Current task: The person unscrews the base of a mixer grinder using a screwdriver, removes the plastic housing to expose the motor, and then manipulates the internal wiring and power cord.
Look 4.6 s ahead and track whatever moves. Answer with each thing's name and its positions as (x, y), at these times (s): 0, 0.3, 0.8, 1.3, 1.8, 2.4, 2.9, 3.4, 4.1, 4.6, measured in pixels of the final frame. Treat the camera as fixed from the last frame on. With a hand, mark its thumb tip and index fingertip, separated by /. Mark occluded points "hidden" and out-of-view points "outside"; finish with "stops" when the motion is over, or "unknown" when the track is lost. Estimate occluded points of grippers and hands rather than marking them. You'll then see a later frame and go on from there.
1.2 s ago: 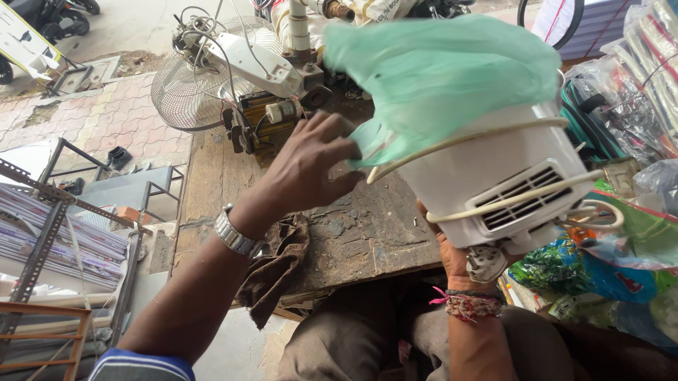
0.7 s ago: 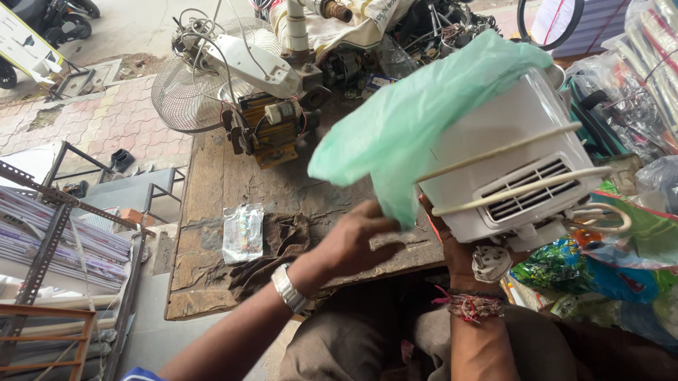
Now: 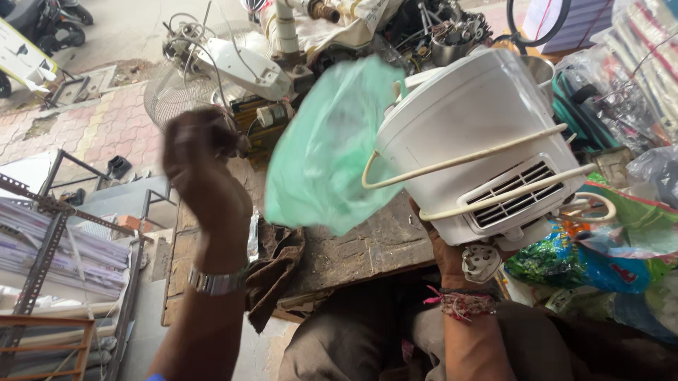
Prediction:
white mixer grinder base with wrapped cord: (479, 150) (457, 149) (440, 154) (396, 187) (390, 196) (384, 203) (380, 203) (379, 200) (359, 205) (350, 208)
light green plastic bag: (331, 146) (343, 192) (353, 196) (329, 237) (334, 247) (332, 217) (320, 220) (320, 208) (311, 222) (296, 232)
left hand: (203, 118)/(215, 114) (343, 119)/(325, 93) (355, 235)/(348, 214) (328, 152)/(328, 155) (358, 154)/(355, 154) (357, 122)/(357, 123) (384, 117)/(379, 117) (362, 119)/(355, 118) (361, 125)/(355, 123) (369, 147)/(364, 144)
right hand: (532, 217)/(471, 166) (523, 222)/(472, 168) (523, 213)/(488, 172) (484, 221)/(448, 202) (475, 217)/(442, 192) (473, 217)/(432, 197) (466, 209)/(423, 192) (458, 209)/(423, 193) (440, 200)/(409, 187) (404, 203)/(395, 195)

